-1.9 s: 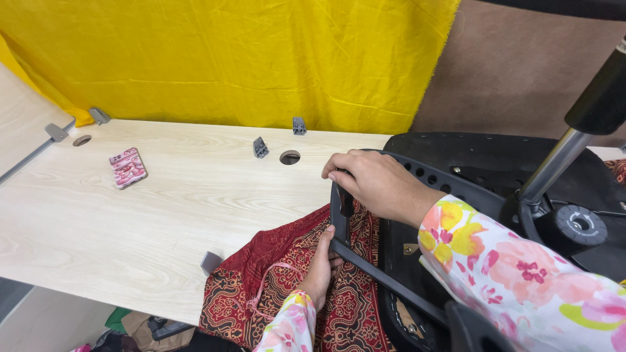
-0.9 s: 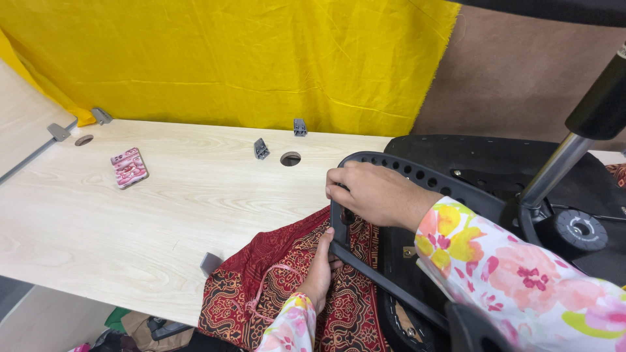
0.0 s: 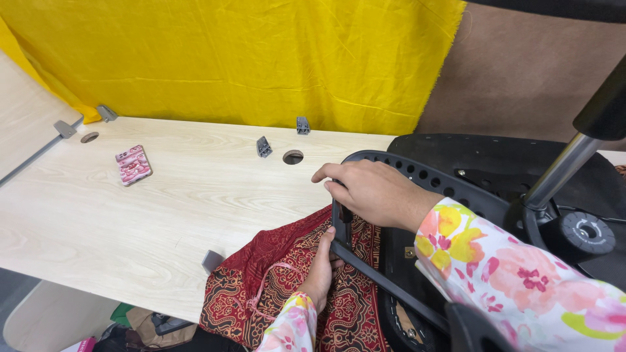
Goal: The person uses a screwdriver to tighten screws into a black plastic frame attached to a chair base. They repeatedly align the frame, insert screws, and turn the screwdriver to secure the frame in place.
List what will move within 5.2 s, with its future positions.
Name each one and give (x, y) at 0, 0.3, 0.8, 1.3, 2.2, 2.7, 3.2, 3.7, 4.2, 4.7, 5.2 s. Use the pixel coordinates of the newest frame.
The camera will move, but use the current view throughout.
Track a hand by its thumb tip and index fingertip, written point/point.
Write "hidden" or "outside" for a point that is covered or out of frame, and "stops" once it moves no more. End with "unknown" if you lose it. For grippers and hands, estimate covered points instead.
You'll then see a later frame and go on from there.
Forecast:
right hand: (330, 185)/(324, 179) (336, 184)/(331, 171) (338, 183)/(337, 171) (336, 187)/(333, 179) (334, 188)/(336, 188) (333, 186)/(333, 186) (335, 184)/(336, 182) (333, 194)/(330, 187) (338, 183)/(329, 178) (341, 184)/(331, 166) (342, 187)/(339, 175)

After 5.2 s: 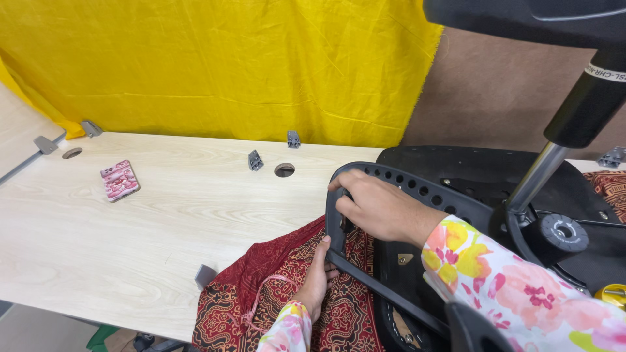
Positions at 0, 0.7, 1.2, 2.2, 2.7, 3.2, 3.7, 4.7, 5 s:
black-handled screwdriver: (347, 224) (344, 218) (343, 218) (345, 226) (365, 216) (376, 206) (411, 230) (367, 216) (364, 217)
black plastic armrest frame: (430, 196) (429, 192) (429, 190) (428, 193) (440, 194) (411, 184) (441, 206) (436, 193) (438, 193)
left hand: (325, 239)/(333, 249) (325, 239)/(334, 250) (325, 239)/(332, 249) (323, 239)/(330, 249) (323, 239)/(335, 250) (324, 242)/(341, 257) (340, 253)/(337, 259) (314, 224)/(338, 239) (314, 224)/(338, 243)
right hand: (337, 198)/(333, 187) (333, 199)/(335, 197) (333, 194)/(335, 194) (341, 215)/(339, 199) (351, 207)/(365, 204) (389, 206)/(388, 193) (429, 243)/(413, 249) (370, 215)/(372, 195) (367, 214)/(368, 195)

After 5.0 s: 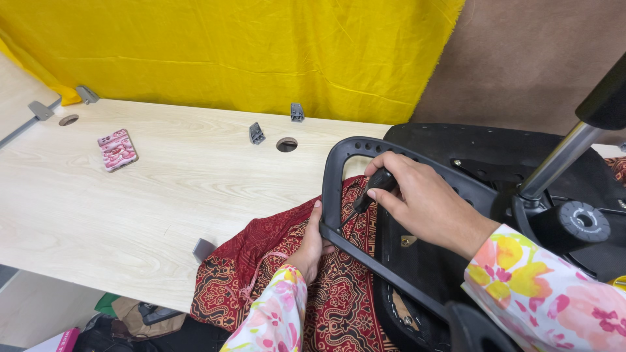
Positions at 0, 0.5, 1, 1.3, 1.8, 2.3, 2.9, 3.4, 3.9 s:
black-handled screwdriver: (368, 197) (354, 198) (348, 197) stops
right hand: (371, 193)/(373, 174) (347, 188)/(351, 171) (341, 172)/(347, 157) (334, 173)/(344, 173) (333, 171)/(339, 172) (339, 169)/(341, 164) (332, 178)/(335, 172) (333, 173)/(328, 167) (335, 174)/(336, 169)

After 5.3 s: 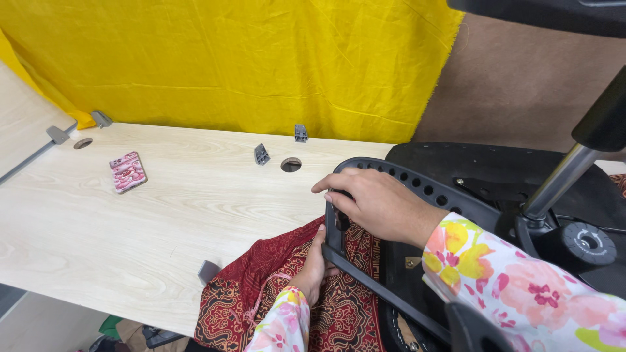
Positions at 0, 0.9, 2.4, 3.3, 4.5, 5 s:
right hand: (338, 199)/(321, 186) (333, 203)/(324, 191) (332, 199)/(322, 181) (334, 204)/(332, 190) (336, 192)/(325, 175) (336, 196)/(332, 175)

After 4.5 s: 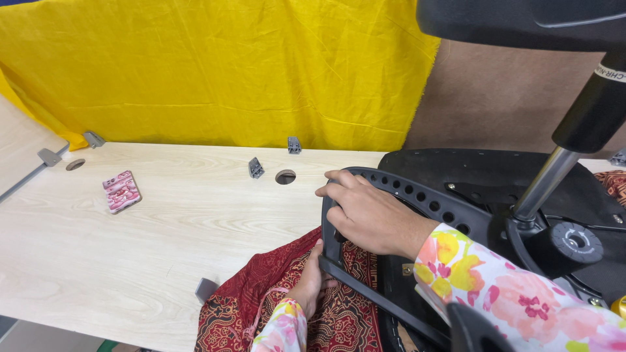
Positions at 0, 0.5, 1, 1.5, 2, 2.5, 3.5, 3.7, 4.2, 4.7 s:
black-handled screwdriver: (339, 236) (339, 235) (334, 238) (337, 235) (337, 231) (334, 233) (336, 235) (343, 233) (339, 226) (347, 223)
right hand: (329, 205)/(318, 188) (329, 209)/(324, 188) (315, 214)/(324, 207) (324, 210)/(324, 208) (325, 206)/(327, 204) (324, 208)/(319, 204) (325, 219)/(317, 206) (330, 213)/(342, 213) (335, 221)/(326, 193) (334, 215)/(342, 189)

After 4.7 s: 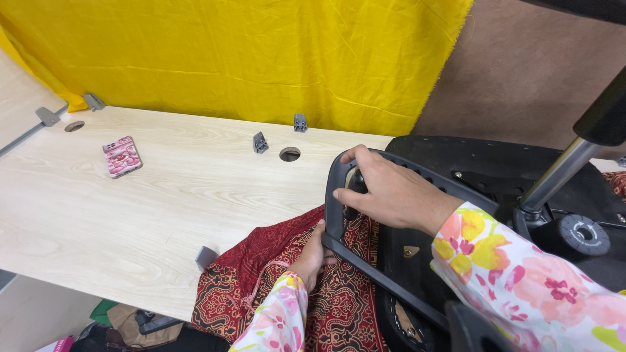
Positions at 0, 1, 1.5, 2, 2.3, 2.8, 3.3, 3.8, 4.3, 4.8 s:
black-handled screwdriver: (354, 202) (356, 206) (357, 207) (409, 183) (429, 230) (443, 257) outside outside outside outside
black plastic armrest frame: (437, 182) (443, 183) (441, 183) (419, 174) (445, 200) (444, 199) (446, 198) (444, 197) stops
left hand: (320, 221)/(342, 238) (319, 222)/(339, 240) (318, 223)/(338, 240) (333, 227)/(338, 245) (337, 232)/(336, 246) (340, 248)/(332, 248) (333, 220)/(336, 247) (315, 229)/(336, 246) stops
right hand: (341, 193)/(351, 167) (348, 179)/(361, 184) (349, 178)/(356, 180) (431, 170)/(429, 175) (447, 244)/(428, 244) (450, 288)/(431, 273) (574, 272)/(588, 288) outside outside outside

